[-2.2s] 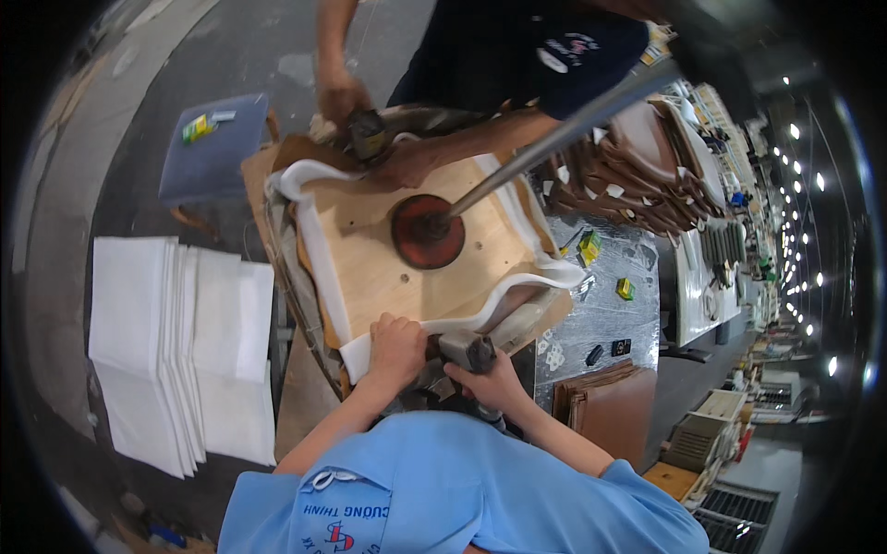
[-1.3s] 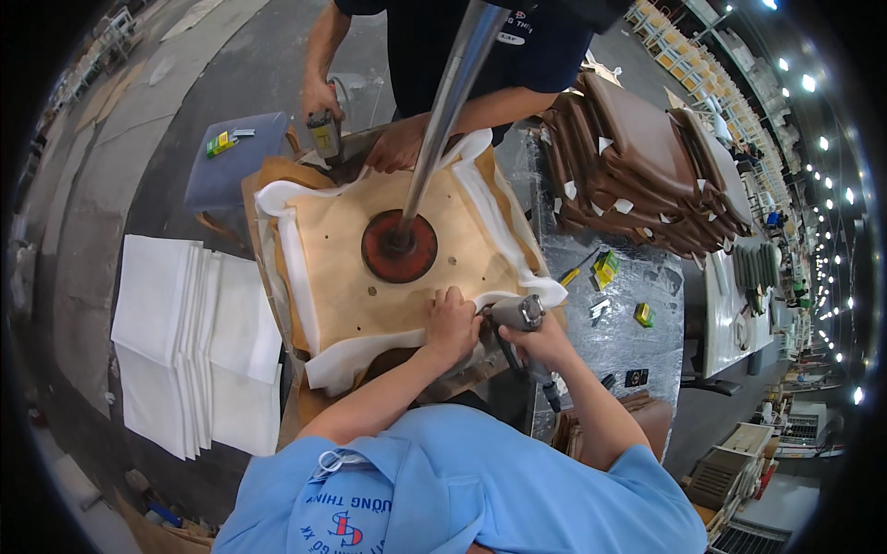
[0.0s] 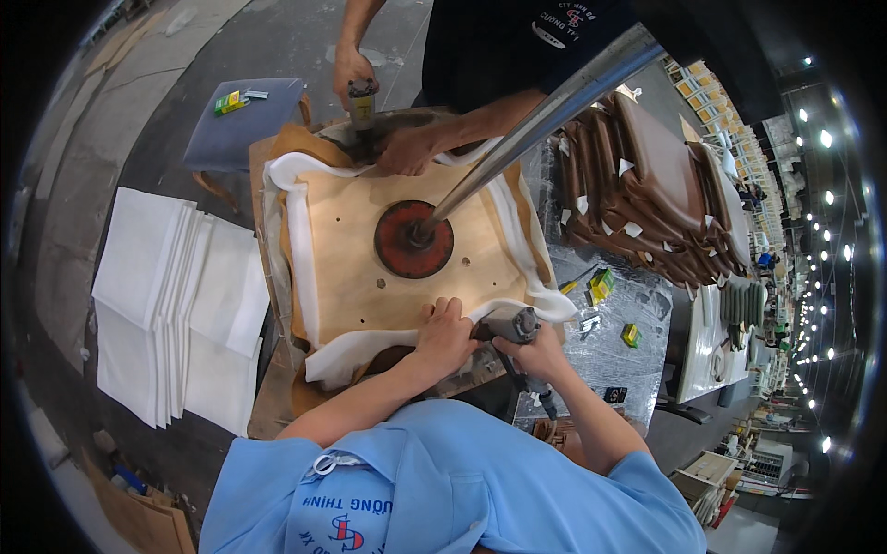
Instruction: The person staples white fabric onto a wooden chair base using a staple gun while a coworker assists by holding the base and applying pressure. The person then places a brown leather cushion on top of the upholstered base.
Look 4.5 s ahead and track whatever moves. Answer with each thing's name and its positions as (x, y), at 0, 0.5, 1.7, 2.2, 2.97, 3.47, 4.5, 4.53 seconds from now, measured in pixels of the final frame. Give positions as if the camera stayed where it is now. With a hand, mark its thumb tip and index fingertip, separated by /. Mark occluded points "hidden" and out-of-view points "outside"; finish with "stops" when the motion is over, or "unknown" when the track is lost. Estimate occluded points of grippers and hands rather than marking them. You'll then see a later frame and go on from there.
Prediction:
grey pneumatic staple gun: (511, 327) (508, 330) (498, 346) (495, 346) (494, 355) (481, 353) (476, 362) (475, 362)
left hand: (473, 338)/(465, 333) (473, 336)/(465, 330) (460, 345)/(451, 340) (454, 352)/(446, 342) (447, 355)/(439, 344) (444, 346)/(444, 337) (439, 352)/(433, 346) (438, 353)/(432, 347)
right hand: (494, 341)/(501, 328) (488, 343)/(494, 326) (479, 364)/(485, 337) (477, 362)/(487, 333) (471, 370)/(481, 342) (462, 369)/(472, 338) (455, 377)/(465, 346) (454, 376)/(465, 346)

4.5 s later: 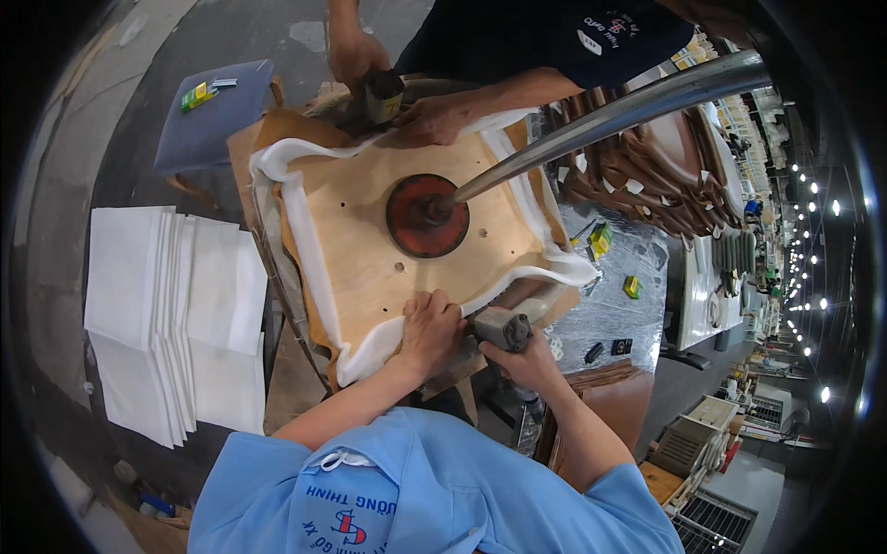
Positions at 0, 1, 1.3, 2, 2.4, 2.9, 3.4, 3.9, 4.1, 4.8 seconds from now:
grey pneumatic staple gun: (502, 331) (495, 341) (490, 337) (487, 337) (482, 343) (484, 353) (477, 350) (473, 352) (471, 347) (464, 410)
left hand: (461, 325)/(454, 320) (453, 326)/(448, 318) (447, 325)/(445, 321) (439, 326)/(439, 321) (439, 324)/(440, 320) (433, 331)/(434, 322) (436, 326)/(436, 322) (377, 311)/(381, 304) (363, 326)/(367, 321) (412, 394)/(412, 383)
right hand: (483, 348)/(489, 315) (475, 358)/(483, 326) (469, 353)/(480, 320) (465, 355)/(477, 322) (461, 361)/(473, 327) (461, 367)/(472, 332) (452, 362)/(464, 334) (447, 364)/(463, 335) (444, 361)/(458, 333) (444, 419)/(467, 387)

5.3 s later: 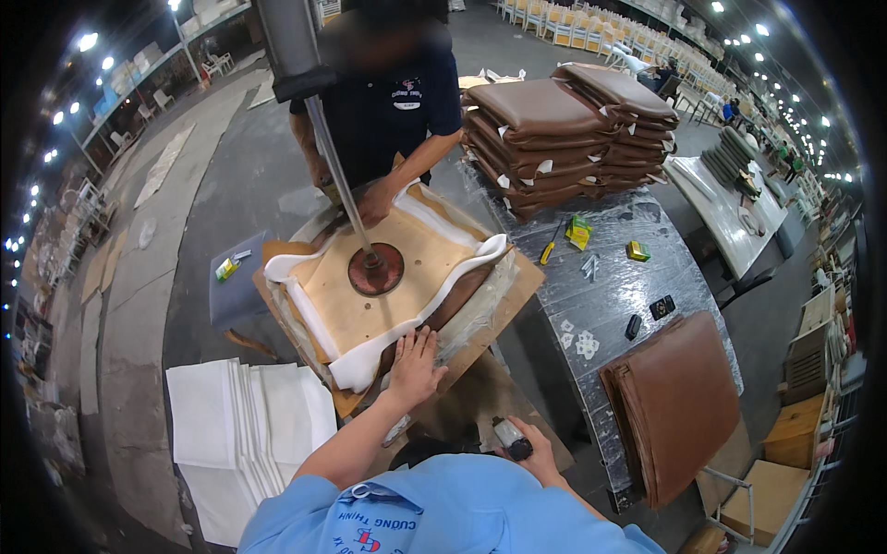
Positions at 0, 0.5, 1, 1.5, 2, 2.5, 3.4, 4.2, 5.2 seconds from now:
grey pneumatic staple gun: (511, 439) (525, 437) (484, 418) (455, 422) (470, 423) (476, 425) (489, 432) (484, 431) (486, 439)
left hand: (442, 369)/(434, 334) (433, 367)/(424, 328) (415, 355)/(418, 348) (289, 332)/(297, 340) (336, 353)/(341, 362) (338, 355)/(343, 359) (349, 365)/(354, 368) (349, 370)/(350, 368) (407, 397)/(412, 362)
right hand: (495, 450)/(509, 415) (508, 443)/(529, 412) (466, 424)/(485, 393) (437, 430)/(455, 397) (451, 434)/(471, 400) (459, 437)/(477, 404) (476, 444)/(486, 412) (466, 444)/(480, 408) (463, 450)/(483, 417)

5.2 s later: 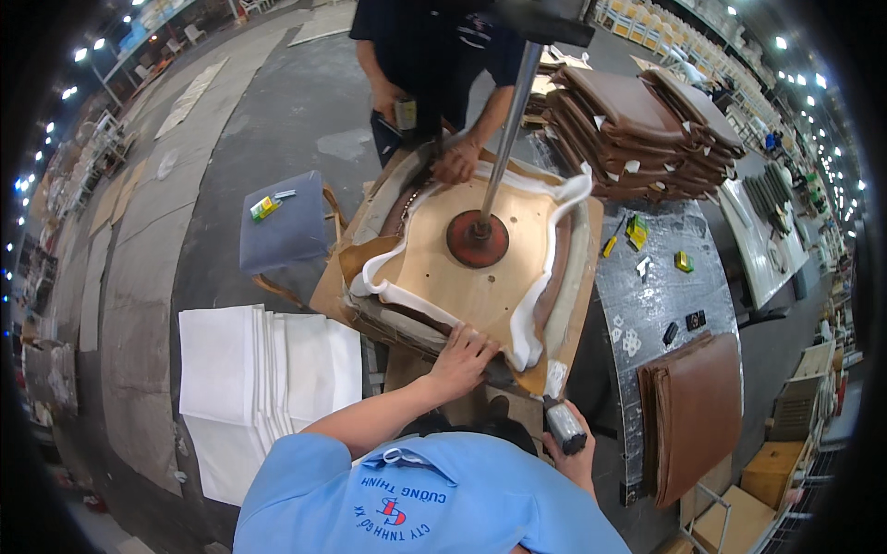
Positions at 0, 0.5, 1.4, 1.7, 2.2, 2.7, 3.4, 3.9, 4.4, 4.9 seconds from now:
grey pneumatic staple gun: (564, 427) (559, 377) (579, 341) (581, 342) (571, 309) (576, 304) (568, 297) (564, 325) stops
left hand: (484, 376)/(498, 342) (459, 339)/(453, 333) (541, 328)/(533, 323) (545, 326)/(538, 325) (546, 320)/(536, 320) (543, 316)/(535, 317) (544, 311)/(538, 313) (496, 346)/(485, 341) (485, 356)/(479, 347) (489, 348)/(483, 348)
right hand: (541, 436)/(563, 405) (540, 387)/(555, 355) (563, 350)/(573, 321) (565, 351)/(576, 321) (560, 321)/(565, 318) (560, 317)/(566, 316) (553, 310)/(559, 309) (548, 337)/(555, 313) stops

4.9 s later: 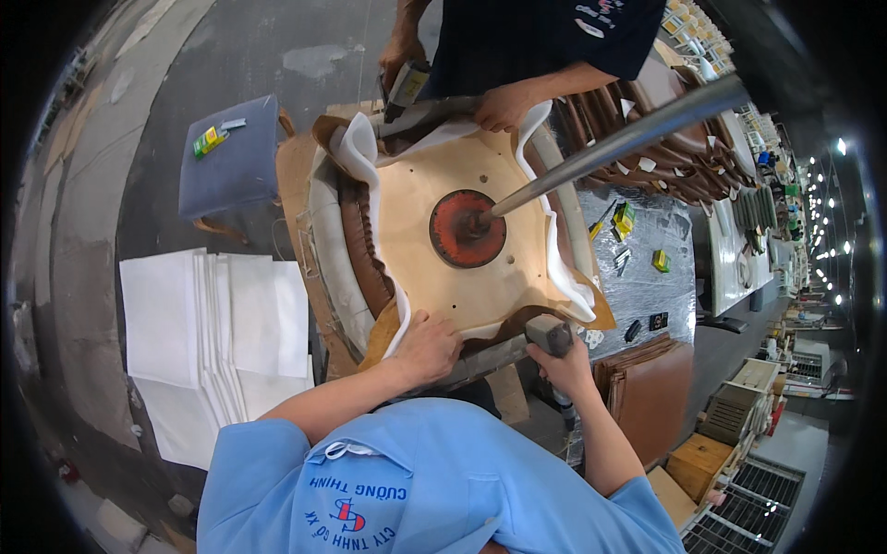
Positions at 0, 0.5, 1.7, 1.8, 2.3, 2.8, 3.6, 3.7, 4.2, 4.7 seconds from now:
grey pneumatic staple gun: (549, 335) (505, 351) (555, 332) (554, 326) (547, 322) (550, 321) (543, 324) (538, 325) (531, 329) (531, 334)
left hand: (458, 349)/(451, 347) (462, 343)/(457, 346) (517, 324)/(506, 309) (512, 324)/(503, 310) (512, 321)/(512, 316) (508, 324)/(504, 317) (504, 327)/(499, 320) (504, 325)/(499, 319) (496, 332)/(491, 322) (490, 334)/(484, 324)
right hand: (529, 351)/(539, 326) (482, 366)/(493, 342) (536, 341)/(541, 338) (535, 337)/(540, 334) (531, 335)/(538, 331) (530, 335)/(538, 328) (523, 337)/(530, 332) (520, 339)/(527, 333) (512, 343)/(518, 335) (509, 345)/(517, 339)

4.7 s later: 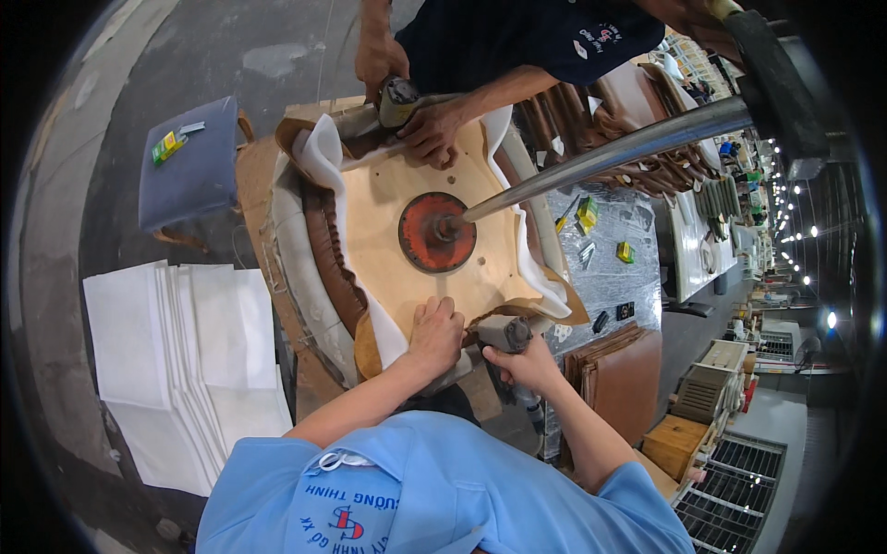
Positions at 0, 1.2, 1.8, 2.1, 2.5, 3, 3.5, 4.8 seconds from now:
grey pneumatic staple gun: (504, 335) (493, 340) (487, 340) (496, 344) (489, 348) (486, 344) (478, 339) (560, 324)
left hand: (462, 336)/(456, 327) (456, 337)/(451, 332) (452, 330)/(451, 325) (444, 337)/(442, 325) (450, 333)/(448, 328) (439, 317)/(441, 316) (417, 339)/(423, 332) (459, 359)/(455, 331)
right hand: (484, 348)/(491, 341) (473, 356)/(481, 351) (466, 355)/(475, 349) (472, 357)/(479, 352) (466, 362)/(474, 361) (464, 359)/(470, 353) (457, 356)/(463, 354) (561, 307)/(562, 304)

